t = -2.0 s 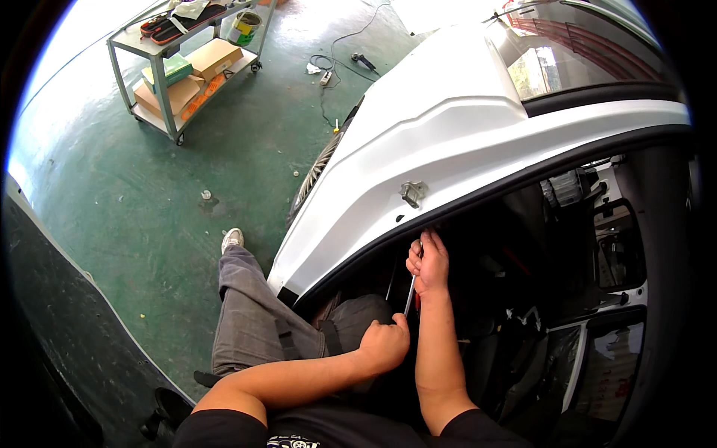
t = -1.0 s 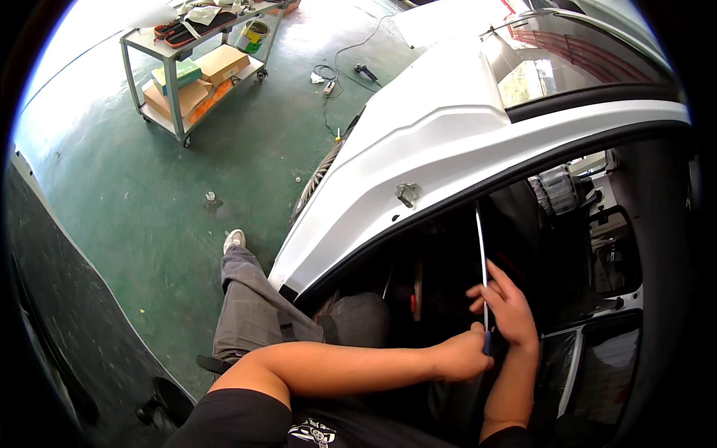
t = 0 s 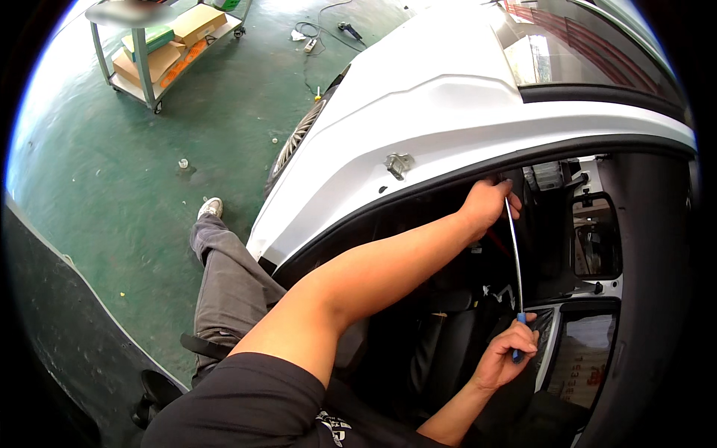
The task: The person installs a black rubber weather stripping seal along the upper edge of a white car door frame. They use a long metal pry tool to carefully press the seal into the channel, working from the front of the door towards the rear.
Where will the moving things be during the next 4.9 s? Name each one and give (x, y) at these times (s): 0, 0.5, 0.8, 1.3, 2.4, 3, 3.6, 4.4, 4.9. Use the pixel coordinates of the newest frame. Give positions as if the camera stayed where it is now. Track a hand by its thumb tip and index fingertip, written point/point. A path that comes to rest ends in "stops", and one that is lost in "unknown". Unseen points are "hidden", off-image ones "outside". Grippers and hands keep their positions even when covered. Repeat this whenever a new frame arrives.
left hand: (510, 182)/(513, 188) (504, 185)/(506, 194) (507, 180)/(506, 193) (505, 176)/(503, 192) (503, 173)/(498, 201) stops
right hand: (538, 336)/(538, 315) (539, 342)/(538, 324) (535, 344)/(535, 327) (537, 342)/(538, 326) (525, 345)/(526, 330) stops

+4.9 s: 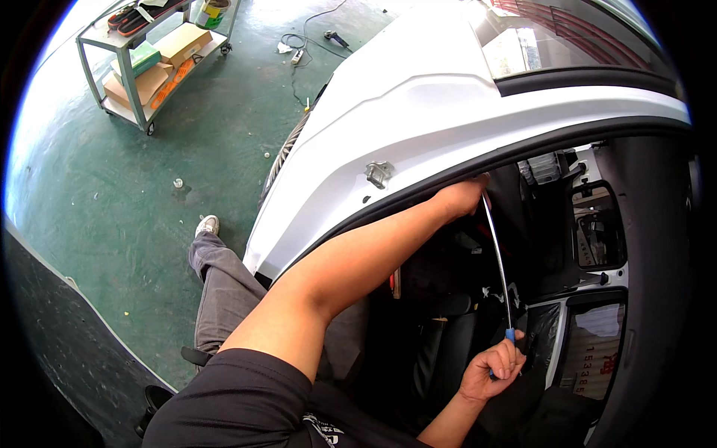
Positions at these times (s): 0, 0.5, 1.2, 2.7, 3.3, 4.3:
long metal pry rod with blue and black T-handle: (503, 276) (503, 275) (501, 276) (493, 281) (491, 281) (485, 283)
left hand: (488, 173)/(485, 202) (487, 172)/(483, 199) (487, 174)/(482, 198) (483, 181)/(478, 210) (485, 180)/(478, 209) (482, 187)/(473, 213)
right hand: (521, 350)/(523, 334) (522, 348)/(523, 332) (521, 348)/(521, 332) (509, 351)/(510, 336) (509, 351)/(510, 338) (497, 351)/(499, 338)

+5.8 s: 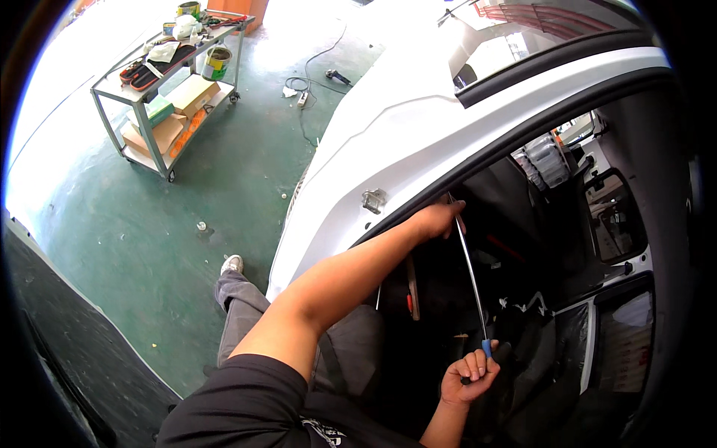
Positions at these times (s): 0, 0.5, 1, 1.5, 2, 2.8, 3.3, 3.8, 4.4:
long metal pry rod with blue and black T-handle: (474, 286) (465, 286) (461, 285) (459, 287) (451, 289) (370, 269) (377, 306) (401, 304) (392, 277)
left hand: (465, 203)/(460, 229) (460, 205)/(454, 229) (458, 207)/(453, 231) (456, 212)/(451, 235) (452, 212)/(447, 230) (380, 291)/(385, 292) (402, 311)/(406, 306) (414, 312)/(415, 309) (398, 299)/(397, 295)
right hand: (492, 357)/(494, 339) (477, 353)/(480, 337) (473, 353)/(476, 336) (471, 353)/(467, 360) (459, 354)/(456, 345) (335, 360)/(331, 347) (390, 343)/(401, 342) (390, 339)/(398, 337) (387, 328)/(388, 328)

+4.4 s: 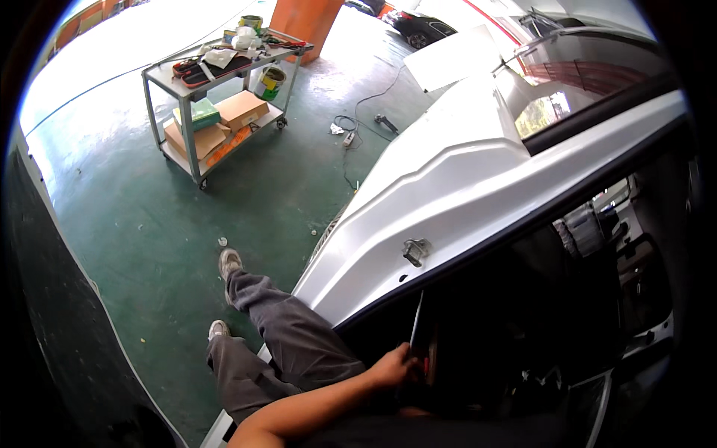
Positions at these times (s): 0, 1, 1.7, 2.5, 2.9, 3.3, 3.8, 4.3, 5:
long metal pry rod with blue and black T-handle: (413, 336) (390, 341) (387, 339) (375, 340) (377, 342) (391, 338) (386, 350) (390, 350) (406, 372)
left hand: (418, 360)/(417, 356) (388, 375)/(373, 372) (385, 353)/(372, 358) (376, 344)/(359, 352) (377, 350)/(362, 354) (391, 363)/(373, 359) (364, 411)/(367, 380) (367, 401)/(368, 382) (374, 427)/(386, 400)
right hand: (396, 387)/(397, 387) (368, 384)/(364, 384) (371, 364)/(369, 367) (357, 355)/(363, 357) (362, 363)/(365, 362) (373, 368)/(377, 373) (405, 312)/(393, 314) (416, 294)/(412, 297) (383, 399)/(396, 398)

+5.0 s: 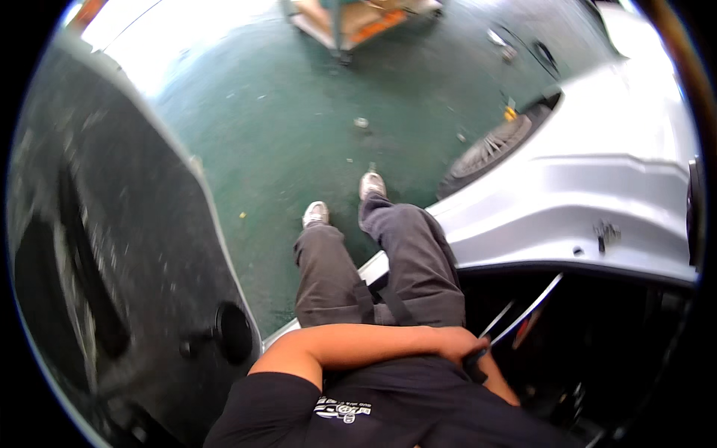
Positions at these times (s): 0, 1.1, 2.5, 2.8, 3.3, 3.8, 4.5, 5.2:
long metal pry rod with blue and black T-handle: (516, 323) (539, 341) (501, 295) (502, 302) (486, 270) (518, 280) (594, 257) (664, 306)
left hand: (462, 369)/(485, 344) (483, 414)/(502, 386) (458, 360)/(457, 335) (460, 365)/(459, 344) (449, 354)/(441, 337) (459, 353)/(450, 341) (487, 340)/(482, 334) (544, 263)/(536, 251)
right hand: (465, 329)/(475, 331) (461, 316)/(463, 306) (464, 290)/(470, 288) (470, 291)/(469, 289) (489, 310)/(493, 303) (552, 285)/(549, 258) (591, 272)/(580, 266) (659, 328)/(659, 322)

